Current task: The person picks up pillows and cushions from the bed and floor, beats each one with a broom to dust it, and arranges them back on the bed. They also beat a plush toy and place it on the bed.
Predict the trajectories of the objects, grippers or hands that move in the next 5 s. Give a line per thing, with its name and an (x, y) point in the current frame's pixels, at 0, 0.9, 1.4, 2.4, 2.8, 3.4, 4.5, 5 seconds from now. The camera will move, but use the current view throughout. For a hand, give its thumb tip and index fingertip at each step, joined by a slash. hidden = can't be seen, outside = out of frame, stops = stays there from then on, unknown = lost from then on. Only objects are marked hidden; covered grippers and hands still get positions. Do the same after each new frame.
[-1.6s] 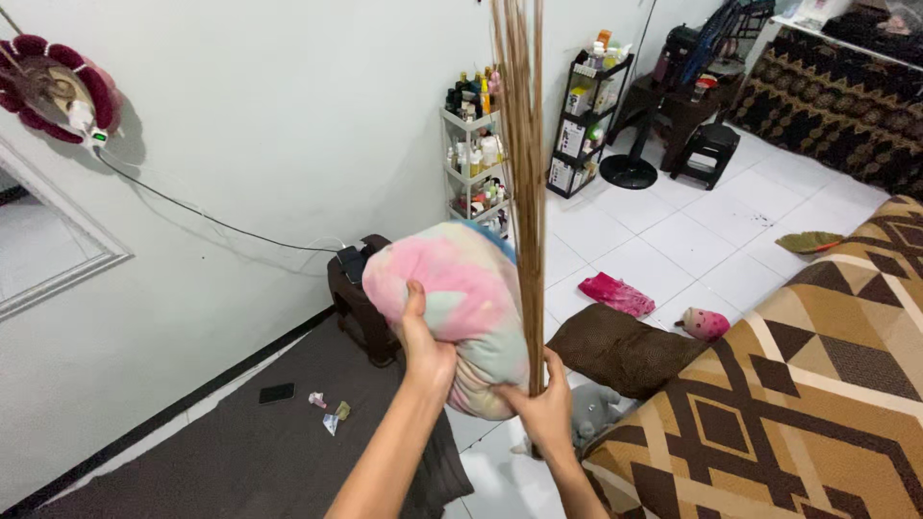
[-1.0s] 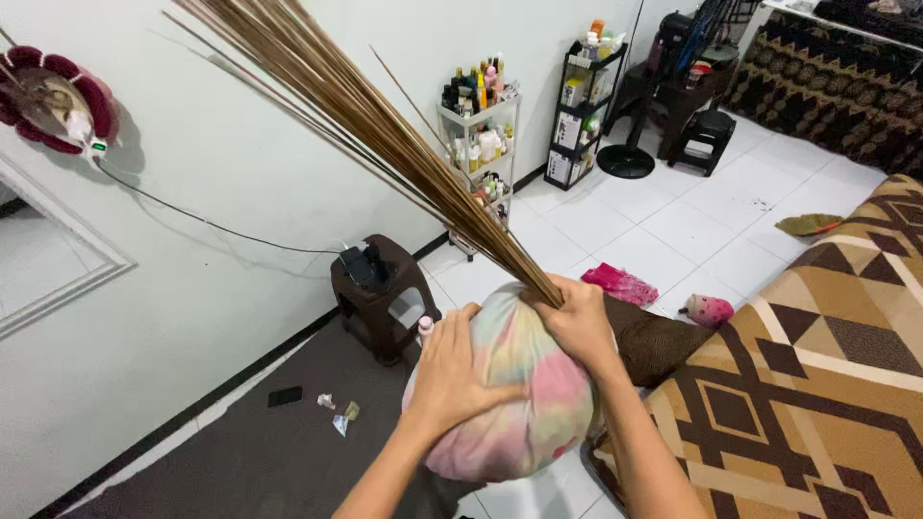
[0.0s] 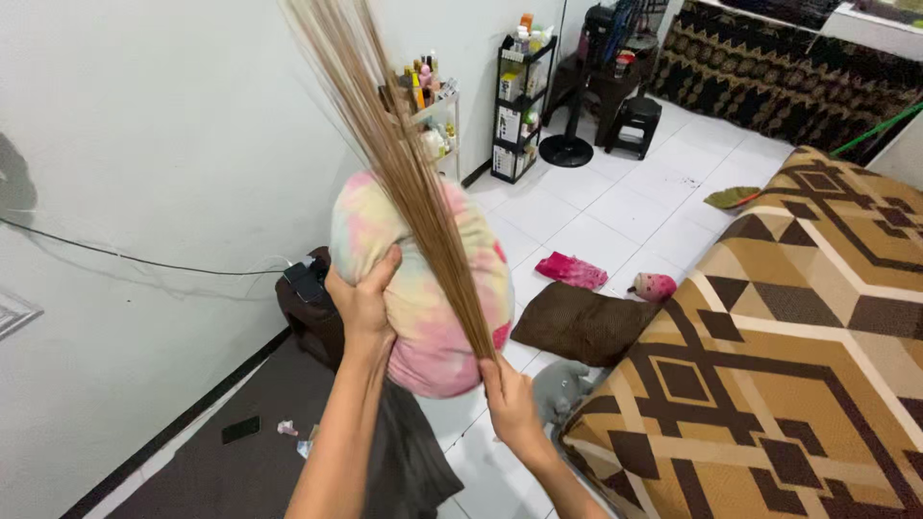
pastel bubble tea plush toy: (425, 284) (370, 256) (538, 346) outside outside outside outside hidden
stick broom: (425, 216) (525, 391) (726, 410) (739, 447) stops
left hand: (398, 257)/(376, 235) (331, 272)/(335, 233) (521, 322)/(524, 282) outside outside outside outside outside/(641, 518)
right hand: (497, 366)/(495, 378) (533, 443)/(534, 472) (711, 480)/(760, 489) outside outside unknown

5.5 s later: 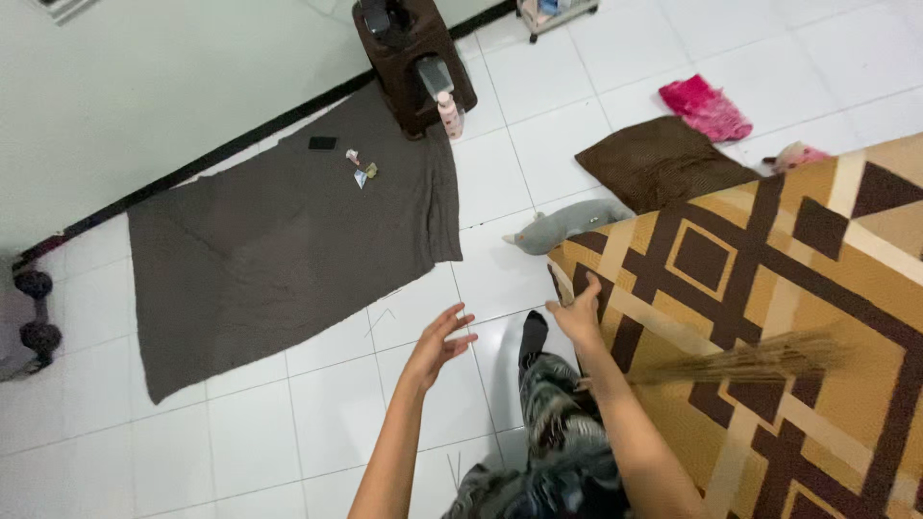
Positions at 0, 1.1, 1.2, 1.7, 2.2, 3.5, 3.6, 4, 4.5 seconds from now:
stick broom: (714, 366) (714, 366) (714, 366) hidden hidden (615, 83) (552, 31) (528, 141) (515, 248)
brown geometric-patterned pillow: (663, 164) (663, 164) (663, 164) (683, 212) (692, 161) (535, 86) (487, 37) outside (53, 34)
left hand: (455, 318)/(462, 308) (617, 146)/(615, 147) (619, 151)/(615, 151) (618, 192)/(596, 164) (644, 171)/(627, 168) (519, 69)/(529, 46) (481, 12)/outside outside outside
right hand: (545, 300)/(593, 269) (715, 245)/(737, 268) (707, 265)/(727, 282) (722, 287)/(731, 290) (721, 272)/(723, 281) (542, 215)/(535, 212) (501, 203)/(505, 198) (504, 182)/(519, 156) (498, 219)/(514, 210)

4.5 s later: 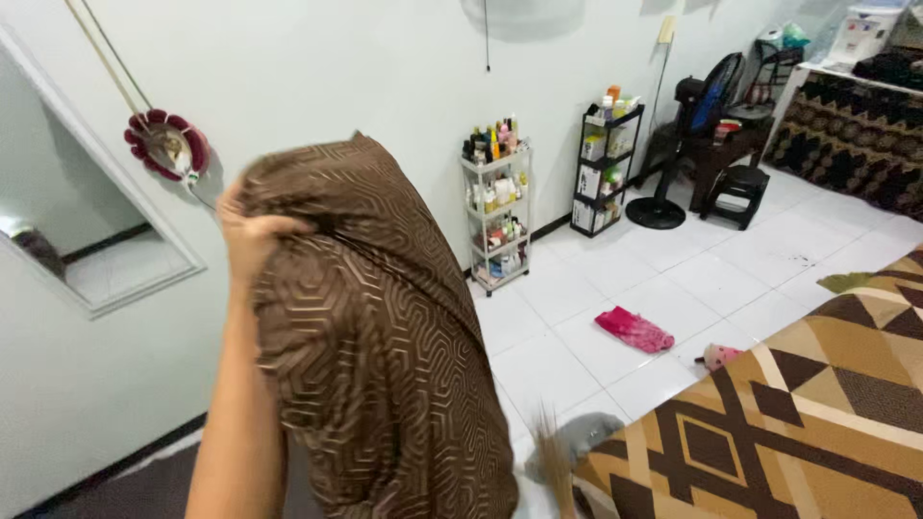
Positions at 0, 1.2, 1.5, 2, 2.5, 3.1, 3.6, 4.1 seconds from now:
stick broom: (555, 469) (442, 274) (510, 317) (463, 249) (395, 273) (508, 490) (380, 328) (382, 289)
brown geometric-patterned pillow: (382, 339) (440, 413) (443, 423) (443, 436) (480, 480) (358, 358) (292, 356) (319, 384)
left hand: (292, 213)/(294, 177) (413, 419)/(384, 368) (410, 403)/(393, 350) (405, 439)/(421, 393) (450, 408)/(455, 403) (273, 288)/(292, 278) (196, 277)/(210, 272) (201, 296)/(201, 286)
right hand: (535, 443)/(538, 435) (424, 297)/(424, 302) (487, 364)/(505, 369) (454, 348)/(457, 332) (408, 357)/(412, 340) (512, 485)/(517, 502) (438, 423)/(438, 427) (436, 403)/(437, 428)

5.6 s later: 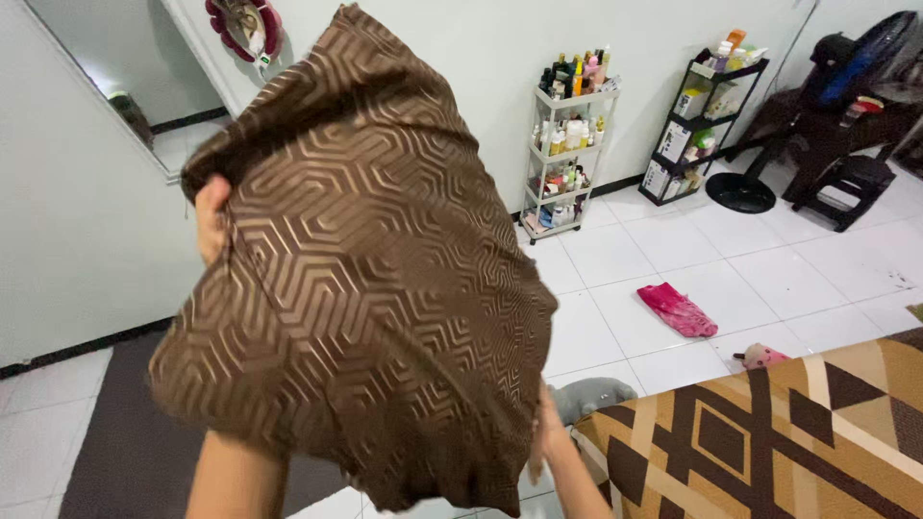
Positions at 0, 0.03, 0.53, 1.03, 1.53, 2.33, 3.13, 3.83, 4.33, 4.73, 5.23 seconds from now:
stick broom: (537, 458) (542, 447) (553, 205) (491, 280) (521, 249) (487, 383) (500, 352) (691, 185) (440, 167) (529, 214) (481, 200)
brown geometric-patterned pillow: (368, 281) (370, 277) (481, 312) (497, 395) (446, 296) (363, 306) (384, 261) (477, 271) (519, 431) (435, 377) (364, 325)
left hand: (234, 171)/(281, 174) (226, 169)/(274, 174) (445, 298)/(435, 298) (470, 341)/(472, 342) (433, 230)/(433, 222) (305, 218)/(307, 204) (294, 160)/(284, 172) (242, 304)/(197, 285) (497, 342)/(484, 305) (448, 257)/(444, 239) (344, 182)/(339, 176)
right hand: (539, 375)/(528, 397) (540, 379)/(535, 406) (499, 330)/(504, 321) (492, 368)/(496, 369) (520, 363)/(510, 380) (488, 388)/(486, 430) (490, 370)/(482, 394) (590, 286)/(591, 257) (499, 333)/(501, 286) (540, 393)/(568, 379) (495, 348)/(488, 363)

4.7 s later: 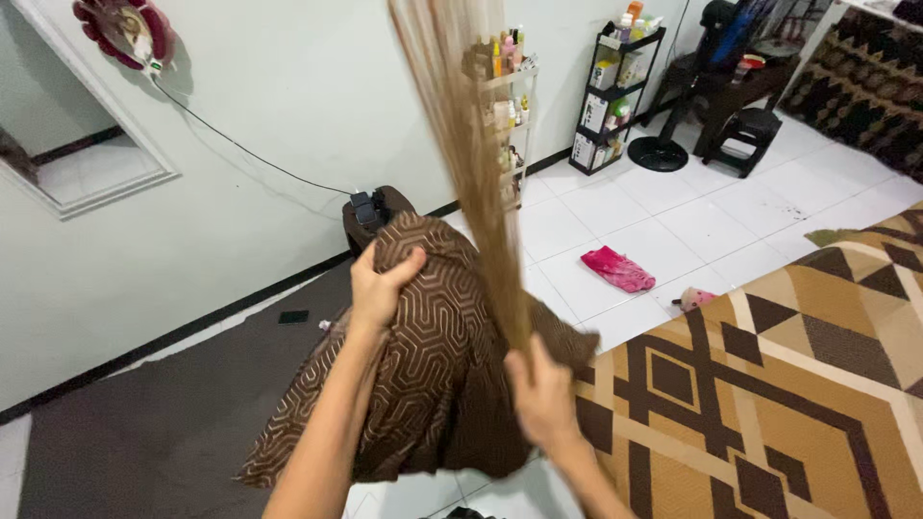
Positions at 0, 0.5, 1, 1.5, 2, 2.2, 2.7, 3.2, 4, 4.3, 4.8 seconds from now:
stick broom: (483, 202) (437, 195) (437, 219) (494, 314) (509, 179) (546, 204) (396, 264) (482, 237) (466, 357) (480, 244) (492, 290)
brown geometric-patterned pillow: (425, 360) (357, 323) (295, 343) (292, 327) (332, 314) (392, 325) (477, 362) (435, 330) (375, 280) (347, 264) (351, 267)
left hand: (420, 250)/(412, 235) (319, 195)/(312, 191) (230, 205)/(220, 194) (212, 216)/(220, 203) (41, 235)/(83, 228) (241, 278)/(153, 268) (422, 340)/(429, 341) (413, 286)/(415, 287) (340, 216)/(347, 213) (302, 199)/(306, 185) (285, 203)/(291, 186)
right hand: (517, 359)/(539, 343) (471, 328)/(466, 343) (456, 325)/(453, 348) (498, 350)/(497, 379) (523, 303)/(530, 310) (505, 286)/(511, 292) (422, 382)/(424, 354) (506, 348)/(501, 375) (472, 374)/(478, 387) (486, 307)/(483, 335) (494, 327)/(492, 350)

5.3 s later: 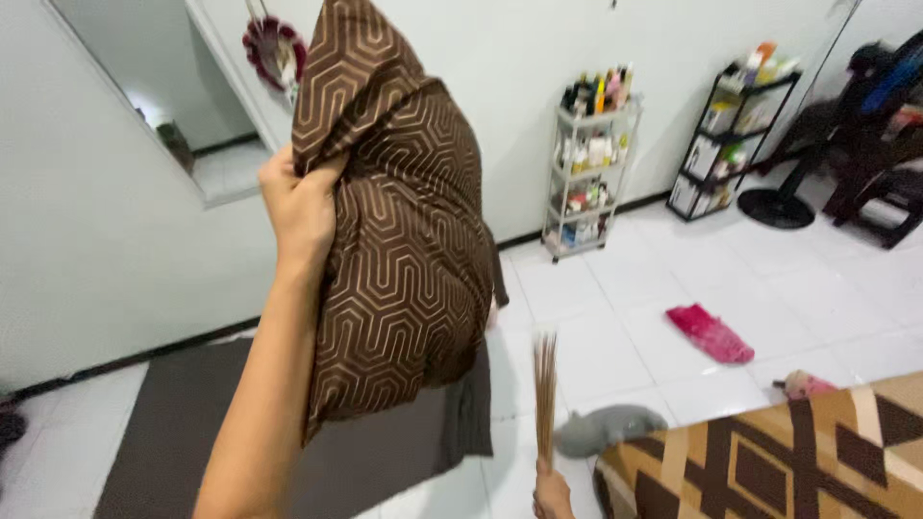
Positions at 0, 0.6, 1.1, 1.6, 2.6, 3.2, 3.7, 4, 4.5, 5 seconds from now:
stick broom: (545, 425) (547, 466) (669, 398) outside outside outside outside outside outside hidden
brown geometric-patterned pillow: (397, 231) (412, 212) (451, 281) (622, 449) hidden outside outside outside hidden hidden
left hand: (338, 155)/(341, 139) (362, 144)/(362, 121) (420, 211)/(417, 196) (633, 395)/(632, 369) outside outside outside outside unknown
right hand: (534, 428)/(525, 450) (539, 464)/(528, 494) (643, 452)/(661, 467) outside/(717, 510) unknown

